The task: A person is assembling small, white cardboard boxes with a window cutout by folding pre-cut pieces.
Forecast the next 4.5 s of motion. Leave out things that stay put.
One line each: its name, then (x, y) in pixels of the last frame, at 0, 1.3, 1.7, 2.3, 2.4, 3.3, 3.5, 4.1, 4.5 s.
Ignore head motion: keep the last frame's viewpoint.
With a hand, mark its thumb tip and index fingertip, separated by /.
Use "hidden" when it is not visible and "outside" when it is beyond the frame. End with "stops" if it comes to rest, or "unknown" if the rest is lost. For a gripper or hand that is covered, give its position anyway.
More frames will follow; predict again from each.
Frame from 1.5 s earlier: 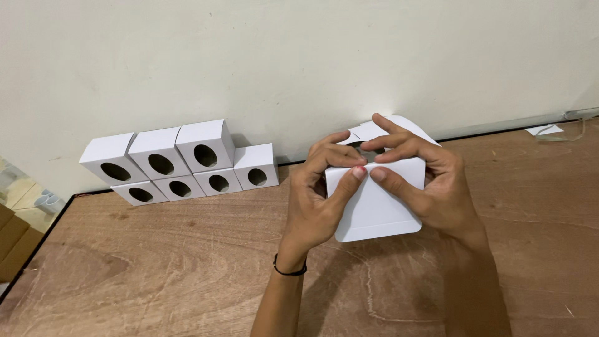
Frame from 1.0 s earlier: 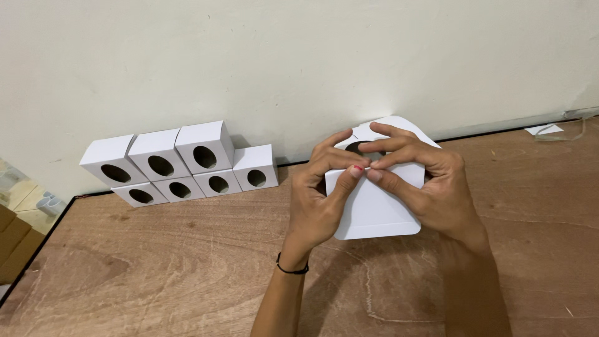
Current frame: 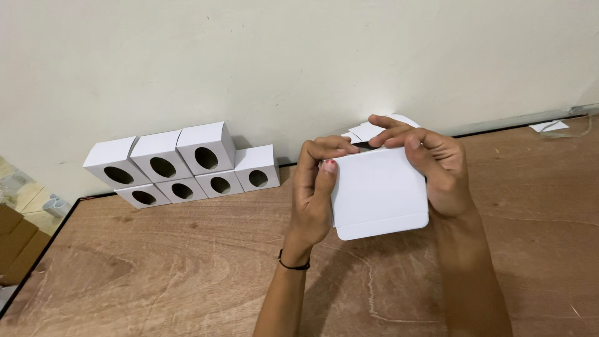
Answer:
white cardboard box with oval window: (378, 187) (366, 181) (347, 177) (370, 177) (367, 176) (374, 172) (375, 172) (357, 166) (370, 168)
left hand: (332, 167)/(343, 163) (326, 149)/(335, 162) (306, 143)/(316, 145) (350, 196)/(343, 142) (352, 186)/(343, 140) (344, 178)/(352, 154) (342, 171)/(352, 158) (332, 160)/(329, 156) (345, 166)/(345, 151)
right hand: (408, 143)/(388, 155) (393, 131)/(373, 129) (352, 208)/(343, 180) (399, 194)/(389, 154) (392, 188)/(385, 153) (394, 175)/(388, 159) (390, 177)/(385, 164) (401, 156)/(395, 154) (391, 169)/(403, 156)

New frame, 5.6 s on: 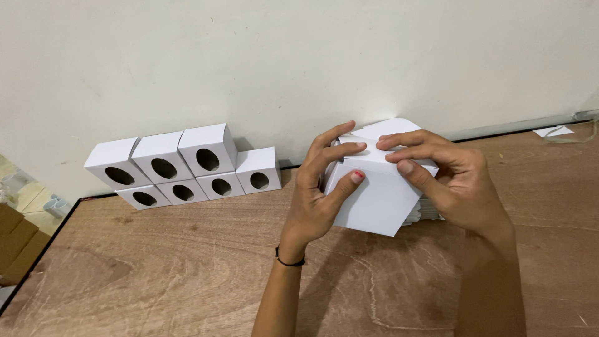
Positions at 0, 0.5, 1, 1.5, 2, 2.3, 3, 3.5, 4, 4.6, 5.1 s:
white cardboard box with oval window: (378, 183) (366, 172) (356, 169) (381, 181) (385, 192) (375, 182) (329, 177) (235, 186) (105, 216) (16, 141) outside
left hand: (359, 177)/(363, 153) (351, 178)/(349, 166) (335, 171)/(334, 165) (359, 191)/(344, 183) (340, 160)/(349, 166) (326, 154)/(364, 153) (312, 167)/(327, 141) (241, 166)/(251, 131) (197, 216)/(183, 163) (145, 192)/(149, 182) (156, 210)/(157, 204)
right hand: (401, 170)/(387, 164) (403, 172)/(401, 155) (395, 173)/(401, 158) (411, 189)/(406, 137) (435, 181)/(412, 133) (407, 161)/(392, 149) (406, 162)/(412, 106) (341, 187)/(344, 127) (240, 214)/(254, 171) (151, 149)/(160, 104) (84, 124)/(85, 82)

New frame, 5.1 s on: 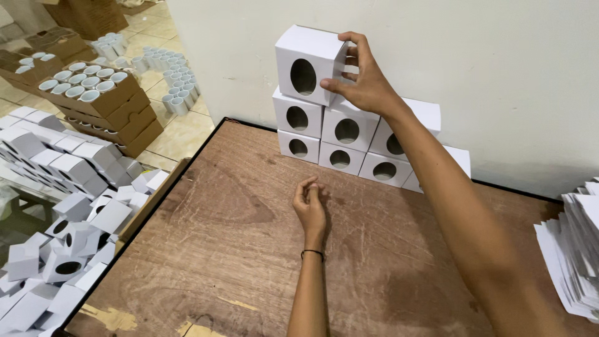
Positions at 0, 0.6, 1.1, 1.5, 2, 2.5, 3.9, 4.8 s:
white cardboard box with oval window: (310, 66) (303, 71) (303, 75) (313, 80) outside stops
white pre-cut window box blank: (588, 213) (588, 213) (588, 213) (588, 213) (588, 213) (588, 213) outside outside
left hand: (315, 187)/(317, 180) (315, 192)/(318, 188) (313, 195)/(316, 190) (315, 197)/(317, 192) (333, 191)/(336, 185) (422, 227)/(428, 222) outside outside
right hand: (320, 86)/(338, 41) (314, 97)/(329, 54) (312, 110)/(328, 61) (316, 116)/(336, 58) (349, 138)/(378, 86) (568, 215)/(572, 199) outside outside

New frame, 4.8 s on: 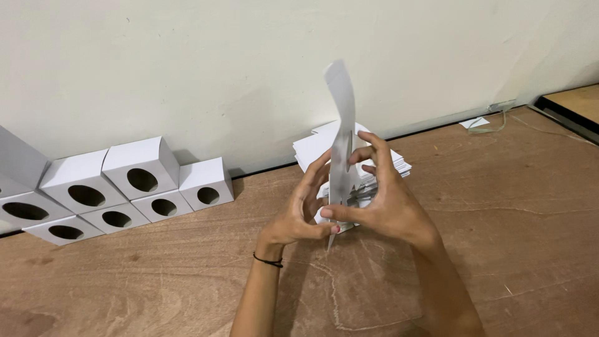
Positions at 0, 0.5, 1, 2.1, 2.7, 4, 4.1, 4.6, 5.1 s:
white pre-cut window box blank: (341, 161) (350, 167) (343, 171) (352, 171) (337, 180) (332, 168) (331, 157) (289, 142) (291, 140)
left hand: (342, 240)/(334, 152) (359, 251)/(346, 158) (355, 264)/(335, 152) (313, 166)/(329, 189) (271, 155)/(290, 162) (301, 166)/(300, 155) (298, 188)/(288, 144) (262, 168)/(258, 146) (263, 170)/(260, 146)
right hand: (325, 227)/(359, 144) (337, 233)/(358, 155) (335, 249)/(347, 163) (359, 173)/(377, 176) (395, 160)/(374, 150) (353, 187)/(350, 145) (369, 173)/(369, 141) (322, 176)/(333, 144) (321, 166)/(328, 127)

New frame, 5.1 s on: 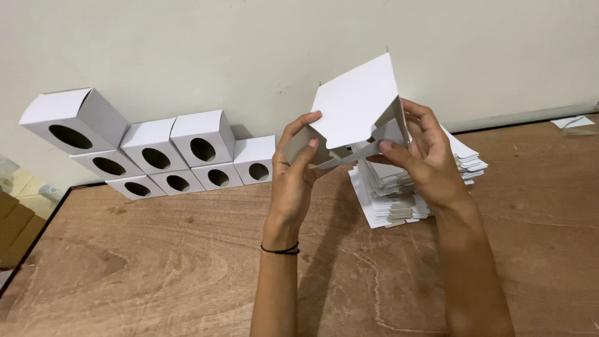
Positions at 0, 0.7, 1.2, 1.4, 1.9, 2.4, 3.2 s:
white pre-cut window box blank: (354, 117) (367, 110) (361, 114) (365, 111) (358, 112) (364, 130) (392, 144)
left hand: (320, 146)/(319, 120) (336, 147)/(327, 128) (355, 148)/(324, 123) (356, 156)/(324, 121) (333, 148)/(335, 140) (343, 150)/(317, 145) (371, 164)/(346, 103)
right hand: (383, 149)/(396, 107) (394, 141)/(403, 105) (370, 148)/(379, 123) (373, 156)/(366, 154) (398, 136)/(393, 116) (393, 150)/(402, 88) (412, 140)/(423, 112)

